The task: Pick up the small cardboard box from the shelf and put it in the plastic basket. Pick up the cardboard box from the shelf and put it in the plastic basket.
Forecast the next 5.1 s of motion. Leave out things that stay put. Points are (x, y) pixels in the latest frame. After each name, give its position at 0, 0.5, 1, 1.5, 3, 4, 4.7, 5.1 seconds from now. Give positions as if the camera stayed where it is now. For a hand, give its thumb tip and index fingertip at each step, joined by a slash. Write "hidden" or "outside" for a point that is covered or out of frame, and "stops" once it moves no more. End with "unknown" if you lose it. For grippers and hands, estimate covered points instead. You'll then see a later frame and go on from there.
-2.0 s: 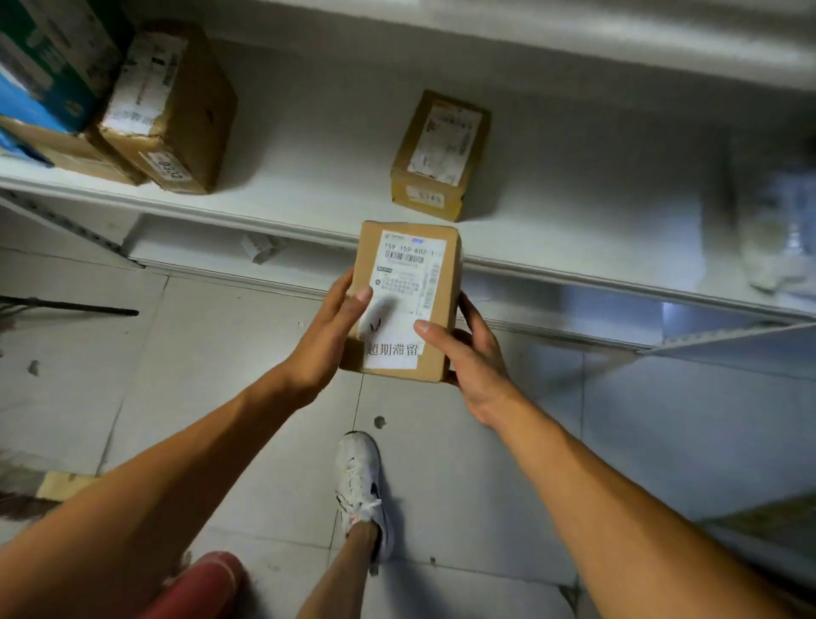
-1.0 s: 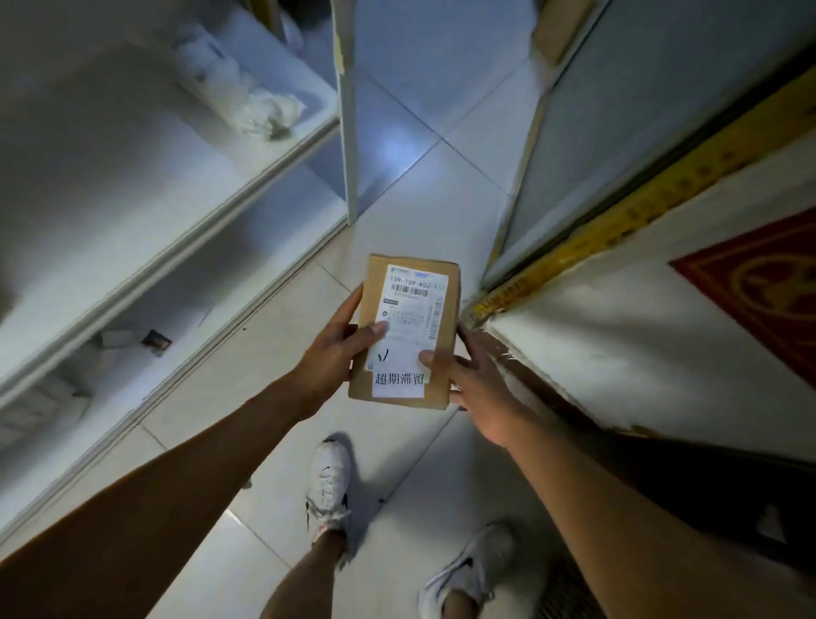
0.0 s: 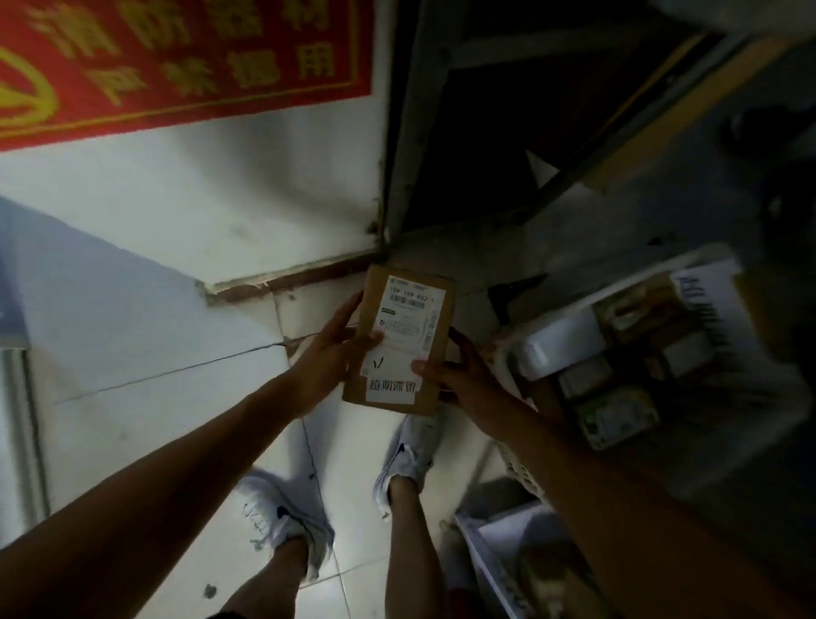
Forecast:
small cardboard box with check-marked white label: (399, 340) (585, 381) (624, 428) (615, 417) (632, 369) outside hidden hidden
left hand: (379, 334)/(372, 289) (564, 376)/(558, 313) (606, 429)/(599, 383) (586, 413)/(598, 396) (609, 363)/(610, 355) (762, 321)/(783, 307) outside unknown
right hand: (410, 372)/(432, 328) (576, 406)/(583, 377) (613, 456)/(628, 430) (600, 439)/(615, 433) (614, 382)/(626, 391) (760, 367)/(745, 340) (274, 534)/(237, 427) unknown

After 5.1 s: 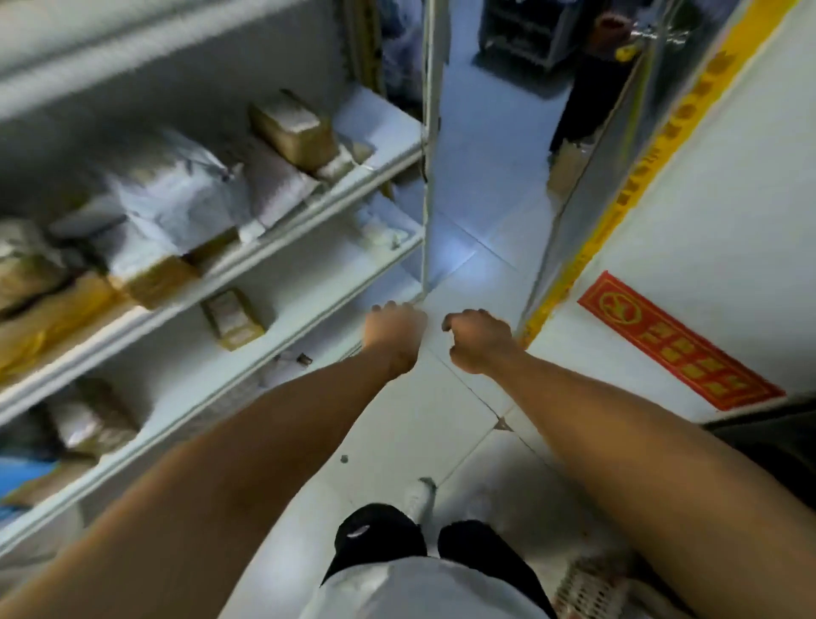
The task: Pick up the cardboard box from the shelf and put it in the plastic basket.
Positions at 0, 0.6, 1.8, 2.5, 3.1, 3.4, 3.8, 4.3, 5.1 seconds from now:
long taped cardboard box with red-marked label: (92, 415) (92, 415) (63, 420) (98, 433) (129, 452) (159, 460) (238, 438) (367, 402) (540, 461)
left hand: (400, 333)/(419, 320) (183, 437)/(193, 421) (94, 437)/(66, 444) (101, 437)/(102, 447) (134, 461)/(131, 460) (164, 469)/(162, 467) (236, 441)/(243, 434) (364, 410)/(368, 395) (529, 460)/(540, 448)
right hand: (461, 345)/(447, 326) (269, 378)/(252, 381) (115, 436)/(104, 400) (108, 425)/(120, 421) (129, 448)/(153, 435) (168, 455)/(180, 449) (249, 437)/(257, 426) (370, 410)/(381, 393) (534, 470)/(550, 473)

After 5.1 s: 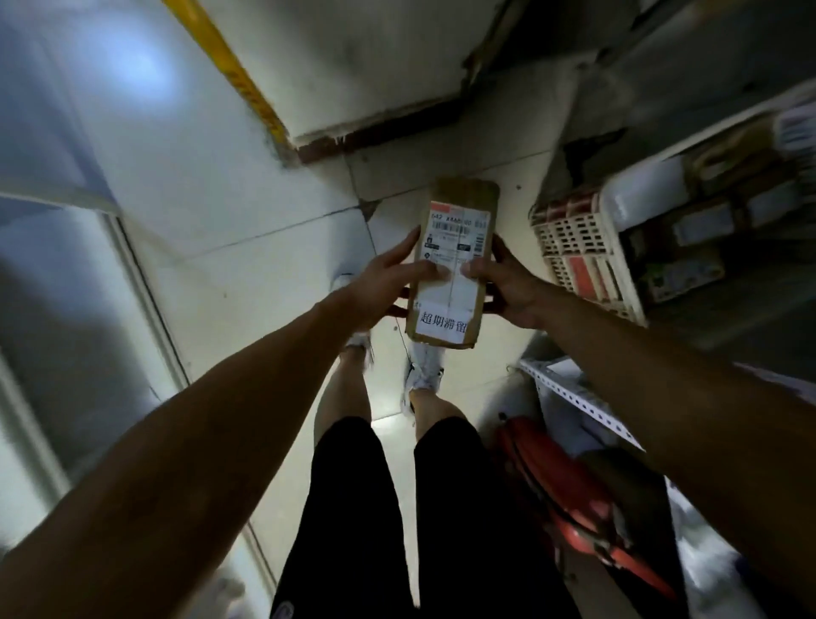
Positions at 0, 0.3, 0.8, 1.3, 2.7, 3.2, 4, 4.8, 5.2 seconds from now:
long taped cardboard box with red-marked label: (453, 262) (471, 230) (547, 215) (644, 247) (807, 248) (771, 249) (755, 256) stops
left hand: (440, 272)/(426, 229) (465, 225)/(463, 188) (574, 195)/(587, 166) (709, 224)/(707, 205) outside (792, 248)/(784, 243) (806, 230)/(806, 229) outside outside
right hand: (457, 272)/(465, 233) (479, 233)/(487, 208) (575, 199)/(575, 197) (698, 234)/(663, 242) outside/(802, 249) (780, 249)/(745, 261) (794, 251)/(789, 254) outside outside

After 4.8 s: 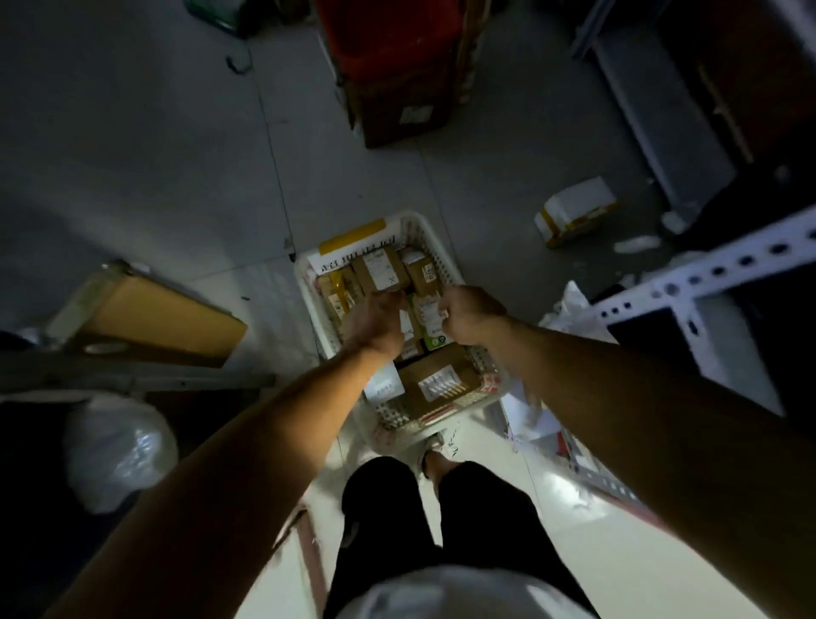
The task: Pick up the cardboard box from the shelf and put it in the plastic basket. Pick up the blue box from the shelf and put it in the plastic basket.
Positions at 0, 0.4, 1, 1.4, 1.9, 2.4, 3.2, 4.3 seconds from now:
left hand: (386, 321)/(407, 296) (443, 378)/(448, 376) outside outside outside outside unknown
right hand: (445, 312)/(440, 310) (484, 426)/(491, 408) outside outside outside outside outside outside

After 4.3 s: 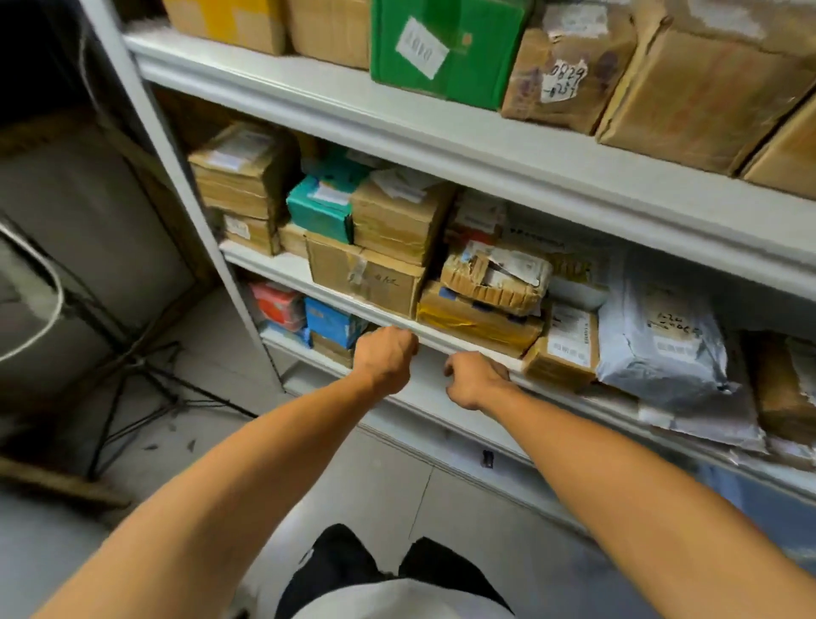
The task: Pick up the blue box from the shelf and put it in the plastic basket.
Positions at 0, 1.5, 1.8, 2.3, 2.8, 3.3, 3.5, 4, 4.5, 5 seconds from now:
blue and teal printed box: (334, 320) (331, 327) (328, 346) (327, 382) (371, 393) (394, 411) (381, 413) (315, 396) (288, 408) (282, 405)
left hand: (399, 355)/(414, 346) (303, 315)/(306, 334) (296, 342)/(300, 349) (290, 394)/(296, 390) (336, 441)/(322, 355) (327, 453)/(363, 360) (311, 445)/(355, 370) (270, 451)/(219, 379) (236, 416)/(242, 410) (233, 425)/(234, 406)
right hand: (453, 384)/(445, 371) (349, 331)/(348, 343) (333, 364)/(337, 372) (343, 404)/(346, 416) (459, 350)/(402, 386) (452, 377)/(425, 406) (428, 375)/(406, 399) (365, 388)/(362, 387) (337, 402)/(332, 388) (315, 431)/(316, 411)

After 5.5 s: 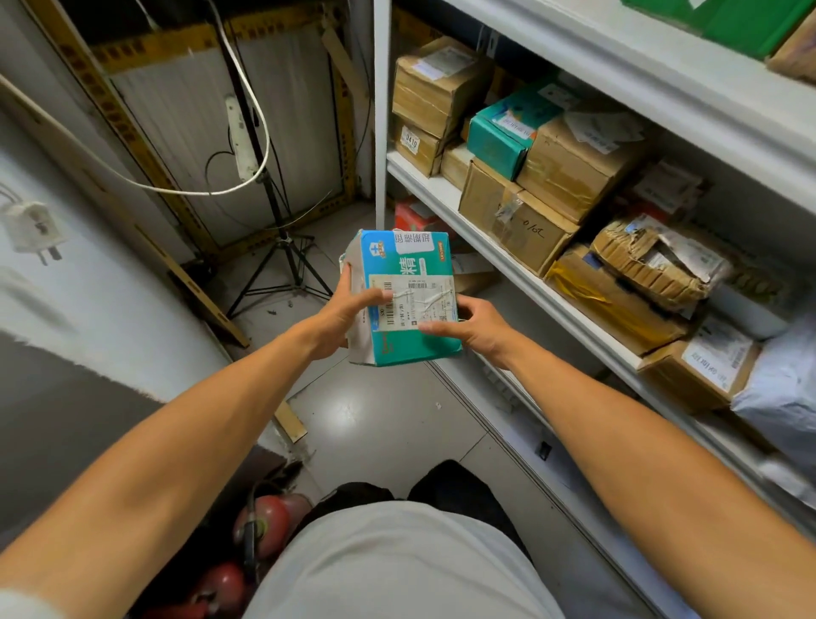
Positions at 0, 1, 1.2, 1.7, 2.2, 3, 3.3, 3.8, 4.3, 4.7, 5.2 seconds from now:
blue and teal printed box: (402, 297) outside outside outside outside outside outside outside outside outside outside
left hand: (394, 301)/(370, 265) outside/(412, 612) outside outside outside outside outside outside outside outside outside
right hand: (427, 325)/(427, 309) (398, 572)/(385, 548) outside outside outside outside outside outside outside outside outside

